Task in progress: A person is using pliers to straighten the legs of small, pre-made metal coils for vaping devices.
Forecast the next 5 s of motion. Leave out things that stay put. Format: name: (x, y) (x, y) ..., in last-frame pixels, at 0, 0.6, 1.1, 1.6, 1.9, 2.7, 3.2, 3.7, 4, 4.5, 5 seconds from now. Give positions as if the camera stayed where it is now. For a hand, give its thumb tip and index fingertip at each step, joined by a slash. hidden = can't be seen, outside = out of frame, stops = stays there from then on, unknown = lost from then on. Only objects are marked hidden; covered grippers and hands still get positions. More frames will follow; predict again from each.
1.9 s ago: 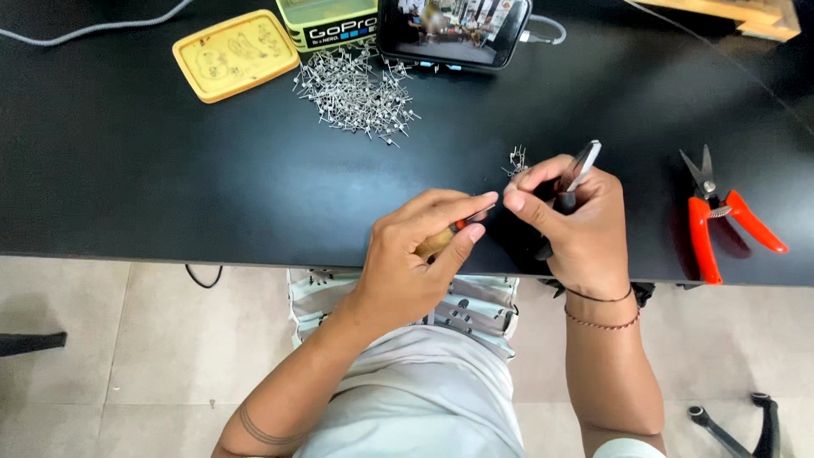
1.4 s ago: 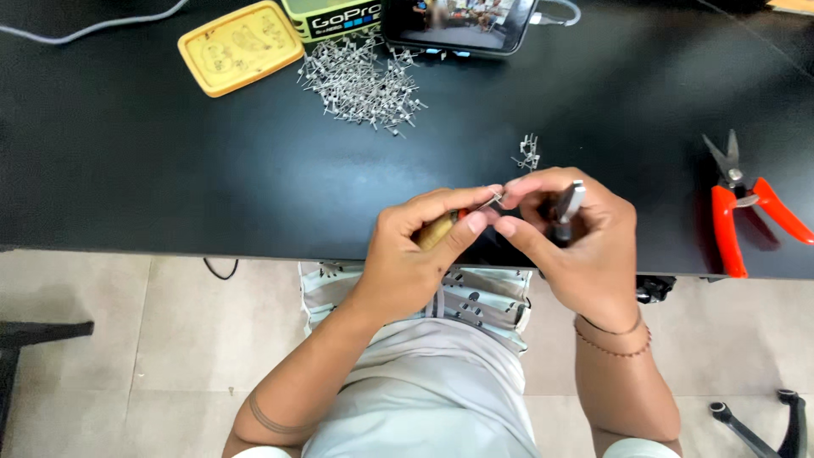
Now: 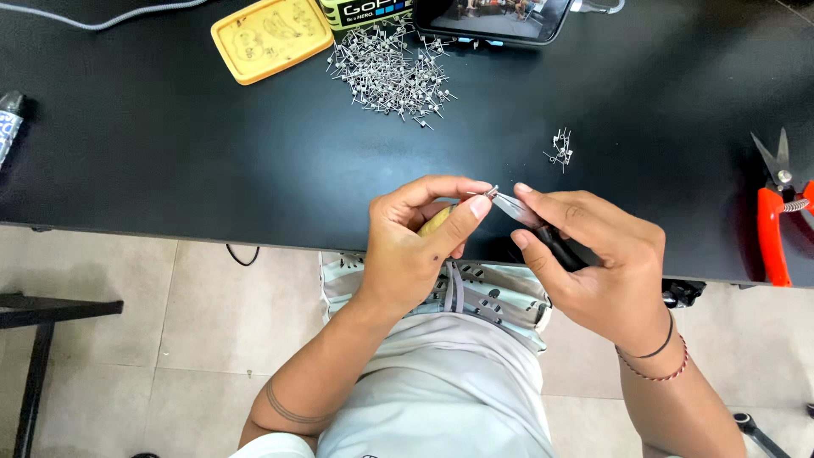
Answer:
black-handled flat-nose pliers: (543, 230) (543, 231) (538, 231) (562, 298) (559, 310) (538, 240) (523, 234) (525, 233) (521, 228) (526, 228) (532, 232)
wooden-handled coil rod tool: (443, 218) (442, 215) (438, 215) (441, 271) (445, 284) (428, 220) (428, 226) (431, 224) (435, 212) (444, 203) (458, 212)
small metal coil: (491, 192) (490, 191) (487, 195) (488, 288) (483, 302) (465, 186) (473, 194) (477, 193) (471, 179) (475, 178) (486, 190)
left hand: (482, 204)/(485, 194) (480, 200)/(487, 189) (476, 202)/(477, 215) (475, 281)/(487, 274) (478, 298)/(486, 292) (464, 210)/(469, 186) (468, 215)/(474, 192) (469, 212)/(477, 190) (460, 195)/(467, 172) (464, 191)/(470, 175) (473, 203)/(480, 188)
right hand: (516, 229)/(519, 194) (517, 231)/(520, 197) (516, 240)/(514, 202) (535, 291)/(540, 261) (531, 303)/(538, 281) (519, 237)/(516, 208) (502, 231)/(503, 201) (505, 235)/(506, 203) (503, 236)/(501, 203) (511, 234)/(507, 201) (514, 234)/(512, 205)

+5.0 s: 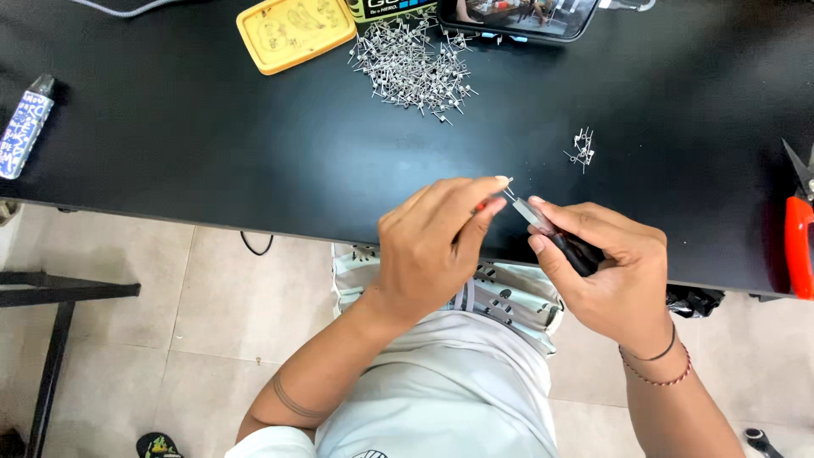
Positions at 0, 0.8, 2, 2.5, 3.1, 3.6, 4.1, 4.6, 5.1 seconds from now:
black-handled flat-nose pliers: (551, 233) (547, 242) (565, 244) (552, 254) (567, 348) (552, 356) (559, 366) (563, 368) (568, 261)
wooden-handled coil rod tool: (477, 209) (461, 249) (452, 233) (449, 242) (462, 326) (461, 342) (459, 349) (459, 346) (436, 232)
small metal coil: (506, 188) (501, 209) (503, 215) (499, 227) (486, 352) (483, 365) (483, 376) (482, 372) (477, 204)
left hand: (493, 201)/(501, 185) (478, 215)/(502, 211) (490, 225)/(494, 215) (491, 231)/(486, 242) (494, 347)/(501, 338) (494, 368)/(500, 355) (492, 372)/(500, 362) (490, 367)/(498, 355) (462, 219)/(478, 205)
right hand: (532, 234)/(531, 204) (525, 239)/(523, 212) (543, 247)/(549, 211) (531, 256)/(534, 224) (548, 353)/(553, 313) (542, 364)/(537, 332) (542, 376)/(543, 342) (545, 374)/(544, 346) (546, 258)/(551, 230)

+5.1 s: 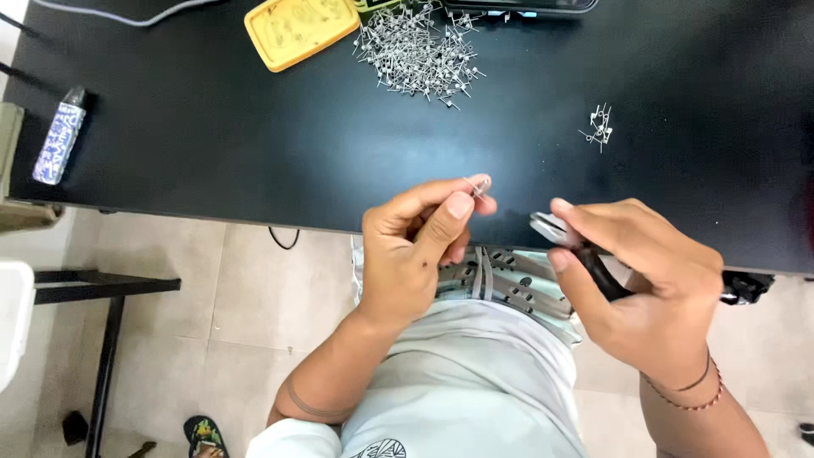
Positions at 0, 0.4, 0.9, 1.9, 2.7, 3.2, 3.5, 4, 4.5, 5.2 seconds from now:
black-handled flat-nose pliers: (577, 244) (551, 229) (540, 221) (546, 226) (558, 237) (551, 225) (552, 222) (699, 202) (763, 181) (763, 181)
wooden-handled coil rod tool: (439, 219) (440, 224) (454, 210) (451, 223) (449, 220) (443, 219) (444, 216) (463, 223) (463, 199) (589, 177)
red-handled snips: hidden hidden hidden hidden hidden hidden hidden hidden outside (654, 237)
small metal coil: (480, 188) (487, 189) (494, 176) (501, 192) (502, 192) (493, 185) (495, 184) (481, 172) (459, 144) (582, 97)
left hand: (464, 205)/(481, 189) (482, 214)/(484, 190) (477, 193)/(483, 173) (492, 214)/(487, 187) (486, 196)/(496, 193) (483, 190)/(493, 186) (482, 188)/(493, 182) (472, 183)/(484, 176) (455, 165)/(461, 154) (588, 121)/(587, 101)
right hand: (555, 242)/(558, 213) (530, 229)/(530, 197) (525, 230)/(519, 196) (528, 229)/(524, 200) (549, 250)/(534, 208) (548, 216)/(542, 201) (550, 214)/(545, 199) (685, 210)/(716, 169) outside (661, 266)/(593, 195)

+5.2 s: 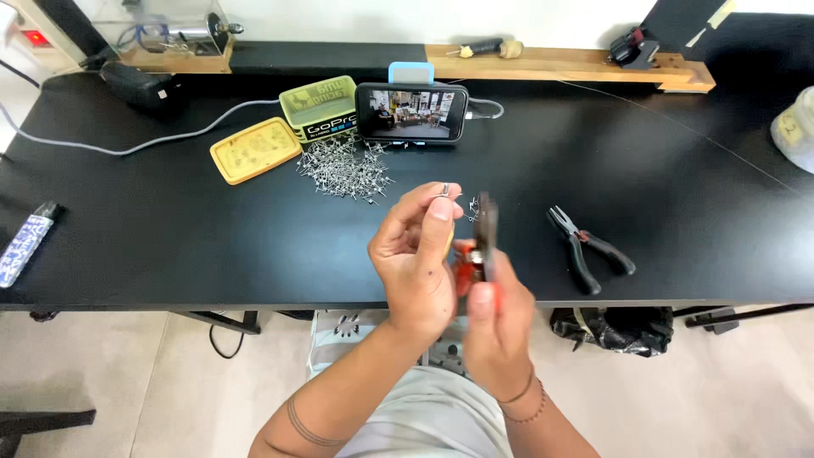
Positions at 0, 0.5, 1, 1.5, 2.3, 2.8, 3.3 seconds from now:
black-handled flat-nose pliers: (576, 239) (576, 239) (576, 239) (576, 239) (576, 239) (568, 242) (490, 222)
wooden-handled coil rod tool: (449, 237) (416, 230) (388, 225) (364, 220) (344, 238) stops
red-handled snips: (478, 263) (464, 260) (462, 257) (544, 262) (676, 242) (665, 242) (665, 242)
small metal coil: (444, 192) (451, 193) (456, 194) (394, 191) (390, 200) stops
left hand: (439, 204)/(439, 194) (446, 209)/(446, 202) (448, 207)/(449, 198) (380, 199)/(381, 185) (364, 227)/(366, 218) (364, 227)/(367, 217) (367, 232)/(370, 209)
right hand: (491, 283)/(461, 251) (465, 282)/(446, 255) (464, 277)/(448, 269) (551, 277)/(526, 249) (653, 241)/(681, 221) (564, 259)/(553, 222) (473, 217)/(472, 216)

